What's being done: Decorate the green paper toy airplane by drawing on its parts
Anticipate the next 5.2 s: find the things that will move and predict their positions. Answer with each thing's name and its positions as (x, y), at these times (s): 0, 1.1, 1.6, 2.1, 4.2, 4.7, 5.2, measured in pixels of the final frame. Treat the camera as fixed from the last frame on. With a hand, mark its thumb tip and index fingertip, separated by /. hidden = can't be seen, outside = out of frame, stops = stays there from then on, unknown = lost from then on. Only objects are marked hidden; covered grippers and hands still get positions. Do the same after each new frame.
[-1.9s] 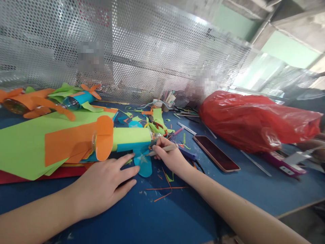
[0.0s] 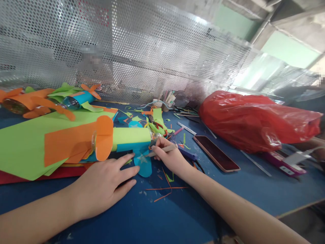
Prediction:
green toy airplane with blue wings and orange tail: (128, 138) (128, 138) (128, 138) (128, 138) (131, 137) (138, 140) (134, 140)
silver marker pen: (161, 151) (162, 150) (162, 150) (162, 150) (173, 144) (173, 150) (152, 143)
right hand: (151, 146)/(158, 150) (152, 145)/(159, 150) (151, 145)/(159, 150) (152, 145)/(159, 149) (162, 133)/(163, 133) (154, 140)/(157, 141) (137, 134)/(144, 144)

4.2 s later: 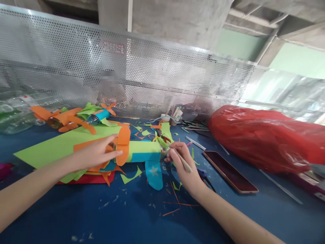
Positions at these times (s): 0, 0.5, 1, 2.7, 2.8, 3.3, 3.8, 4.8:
green toy airplane with blue wings and orange tail: (141, 150) (147, 154) (144, 153) stops
silver marker pen: (180, 159) (179, 164) (160, 157) (156, 161) (155, 161) (154, 162) (150, 163) (156, 160)
right hand: (169, 149)/(170, 148) (162, 155)/(164, 156) (147, 149)/(153, 158) (139, 153)/(148, 159) (139, 153)/(148, 159) (138, 155)/(148, 161) (134, 157)/(143, 162) (142, 154)/(151, 159)

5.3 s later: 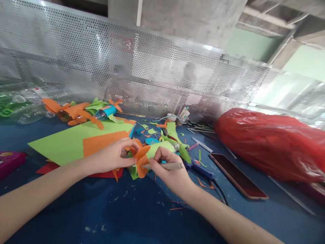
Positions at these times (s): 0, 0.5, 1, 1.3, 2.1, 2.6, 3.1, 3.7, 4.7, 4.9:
silver marker pen: (164, 166) (163, 166) (164, 162) (166, 161) (166, 164) (164, 162) (168, 161) stops
right hand: (146, 160)/(158, 166) (147, 159)/(157, 165) (148, 153)/(157, 160) (151, 155)/(159, 160) (152, 157)/(159, 162) (148, 154)/(157, 161) (153, 153)/(162, 160) (150, 153)/(159, 159) stops

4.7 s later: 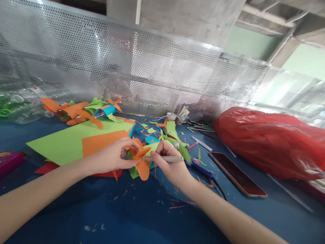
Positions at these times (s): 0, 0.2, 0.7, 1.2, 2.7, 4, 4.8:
right hand: (150, 152)/(159, 158) (150, 151)/(159, 157) (150, 151)/(159, 157) (150, 150)/(159, 158) (150, 154)/(160, 159) (144, 155)/(158, 160) (147, 153)/(158, 159)

